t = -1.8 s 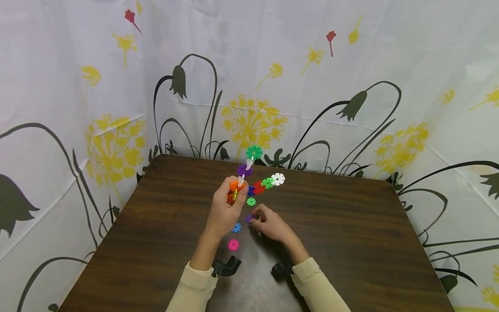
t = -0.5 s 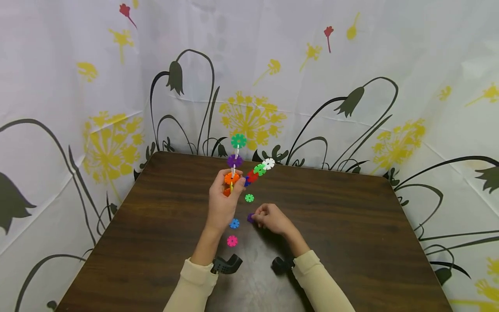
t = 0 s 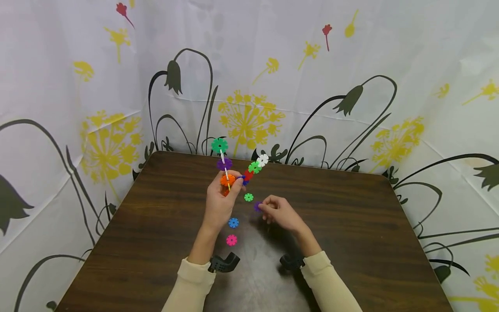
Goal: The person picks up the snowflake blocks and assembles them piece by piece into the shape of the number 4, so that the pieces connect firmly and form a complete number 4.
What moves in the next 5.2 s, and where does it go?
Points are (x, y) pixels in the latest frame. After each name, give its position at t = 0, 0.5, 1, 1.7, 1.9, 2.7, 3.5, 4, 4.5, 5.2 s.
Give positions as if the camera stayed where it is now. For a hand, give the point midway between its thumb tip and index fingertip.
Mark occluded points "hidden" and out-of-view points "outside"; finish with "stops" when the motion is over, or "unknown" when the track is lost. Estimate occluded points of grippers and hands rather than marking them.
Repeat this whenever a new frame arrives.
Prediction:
multicolored snowflake block assembly: (241, 177) (247, 182) (251, 185) (252, 187) (253, 188) (250, 188) (245, 187) (247, 188) (254, 187) (252, 191)
purple snowflake block: (259, 207) (280, 179) (288, 170) (288, 172) (287, 173) (282, 175) (274, 175) (274, 174) (276, 168) (270, 171)
left hand: (233, 178) (238, 183) (241, 186) (243, 187) (244, 188) (240, 189) (234, 188) (237, 188) (244, 189) (244, 183)
right hand: (251, 207) (270, 178) (278, 168) (279, 170) (278, 171) (272, 175) (264, 173) (265, 171) (265, 165) (259, 168)

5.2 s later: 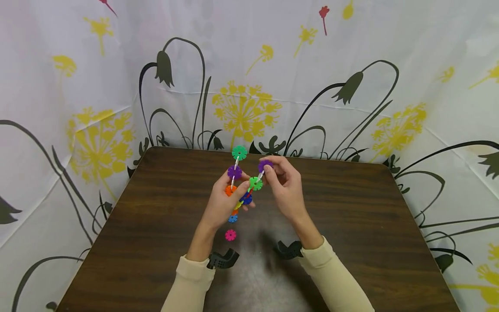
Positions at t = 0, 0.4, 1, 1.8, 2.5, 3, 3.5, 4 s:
multicolored snowflake block assembly: (247, 188) (243, 187) (237, 187) (224, 184) (222, 184) (222, 184) stops
purple snowflake block: (266, 166) (266, 166) (259, 168) (241, 157) (237, 156) (236, 155) (232, 154) (231, 153)
left hand: (240, 180) (235, 178) (229, 175) (216, 175) (213, 175) (214, 175) (209, 172) (209, 172)
right hand: (254, 164) (254, 164) (248, 167) (241, 175) (235, 188) (238, 195) (240, 196) (239, 187)

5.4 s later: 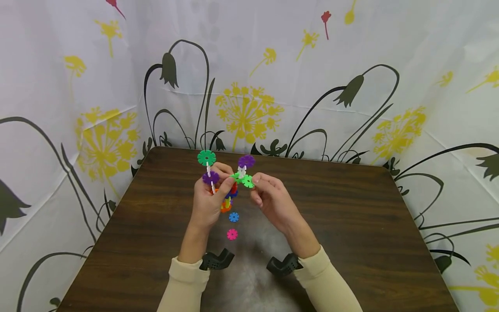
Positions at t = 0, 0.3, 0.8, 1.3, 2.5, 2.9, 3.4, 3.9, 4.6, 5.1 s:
multicolored snowflake block assembly: (232, 186) (234, 187) (224, 183) (221, 182) (226, 184) (229, 185) (228, 188) stops
purple snowflake block: (246, 161) (249, 163) (232, 154) (227, 153) (234, 152) (237, 154) (238, 157) (245, 161) (248, 164) (240, 158)
light green snowflake block: (248, 181) (248, 181) (237, 175) (234, 174) (238, 175) (242, 178) (243, 182) (246, 185) (247, 188) (246, 183)
light blue snowflake block: (234, 217) (234, 217) (234, 217) (234, 217) (238, 216) (249, 197) (256, 187) (257, 190) (257, 192) (255, 185)
left hand: (224, 178) (226, 178) (212, 173) (209, 172) (215, 171) (219, 173) (218, 176) (223, 180) (225, 182) (221, 177)
right hand: (245, 184) (244, 183) (229, 198) (225, 216) (230, 214) (240, 196) (247, 186) (248, 191) stops

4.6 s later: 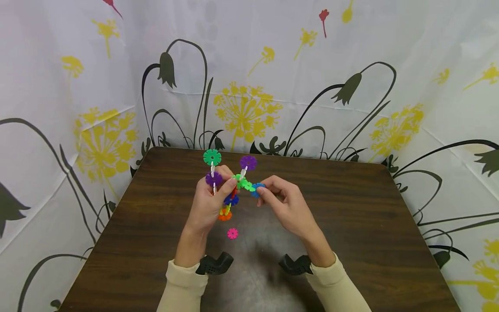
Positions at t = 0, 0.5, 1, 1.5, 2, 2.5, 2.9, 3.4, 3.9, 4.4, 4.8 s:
multicolored snowflake block assembly: (234, 191) (232, 189) (232, 188) (232, 187) (236, 189) (244, 193) (254, 206) (257, 210) (256, 210) (255, 209) (248, 204)
purple snowflake block: (249, 162) (241, 156) (246, 156) (245, 156) (251, 160) (263, 166) (279, 180) (284, 187) (284, 189) (281, 189) (273, 180)
light green snowflake block: (248, 185) (246, 181) (247, 180) (246, 179) (250, 182) (259, 188) (271, 204) (274, 211) (274, 212) (270, 214) (264, 206)
light blue snowflake block: (258, 190) (256, 183) (256, 185) (254, 183) (259, 187) (266, 193) (280, 210) (283, 219) (281, 223) (278, 224) (272, 215)
pink snowflake block: (232, 233) (232, 233) (232, 233) (232, 235) (237, 233) (269, 178) (264, 178) (262, 186) (258, 190) (255, 191) (247, 186)
left hand: (226, 180) (222, 176) (223, 176) (223, 176) (227, 180) (237, 187) (248, 197) (250, 202) (250, 202) (249, 198) (243, 192)
right hand: (248, 191) (248, 189) (228, 217) (223, 235) (230, 227) (261, 178) (257, 175) (255, 179) (249, 184) (249, 196) (246, 186)

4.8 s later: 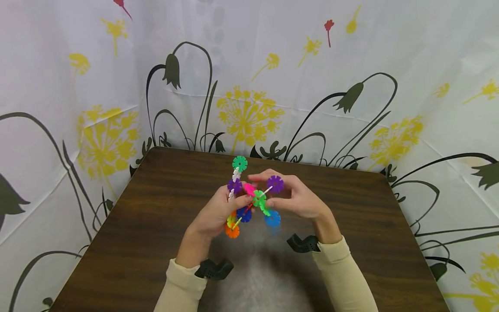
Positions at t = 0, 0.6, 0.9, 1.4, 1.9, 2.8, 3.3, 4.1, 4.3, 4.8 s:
multicolored snowflake block assembly: (249, 207) (202, 174) (199, 174) (209, 180) (211, 182) (215, 183) (239, 192) (263, 205) stops
purple snowflake block: (275, 184) (207, 144) (202, 146) (222, 154) (227, 157) (231, 157) (261, 171) (288, 193) stops
light green snowflake block: (265, 210) (214, 165) (209, 165) (221, 174) (224, 176) (228, 178) (252, 192) (275, 208) stops
light blue snowflake block: (273, 219) (222, 168) (217, 167) (227, 178) (230, 180) (235, 182) (256, 198) (276, 214) (276, 215) (276, 218)
pink snowflake block: (249, 189) (192, 163) (189, 163) (204, 168) (207, 168) (210, 170) (239, 176) (269, 191) stops
purple snowflake block: hidden (226, 203) (226, 203) (228, 206) (231, 207) (240, 206) (276, 180) (269, 182) stops
left hand: (244, 195) (191, 166) (188, 165) (202, 173) (203, 174) (206, 175) (232, 184) (258, 198) stops
right hand: (248, 189) (230, 195) (217, 201) (220, 206) (221, 207) (231, 203) (267, 180) (262, 181) (260, 183) (258, 184)

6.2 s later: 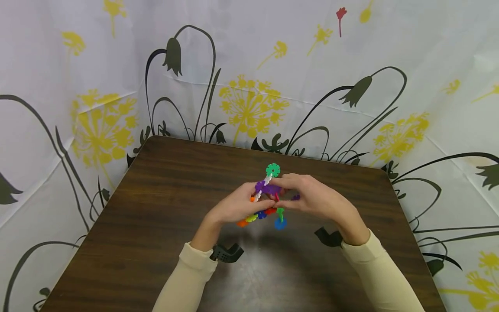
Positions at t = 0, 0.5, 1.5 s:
left hand: (267, 199) (264, 189) (257, 190)
right hand: (261, 197) (265, 188) (283, 207)

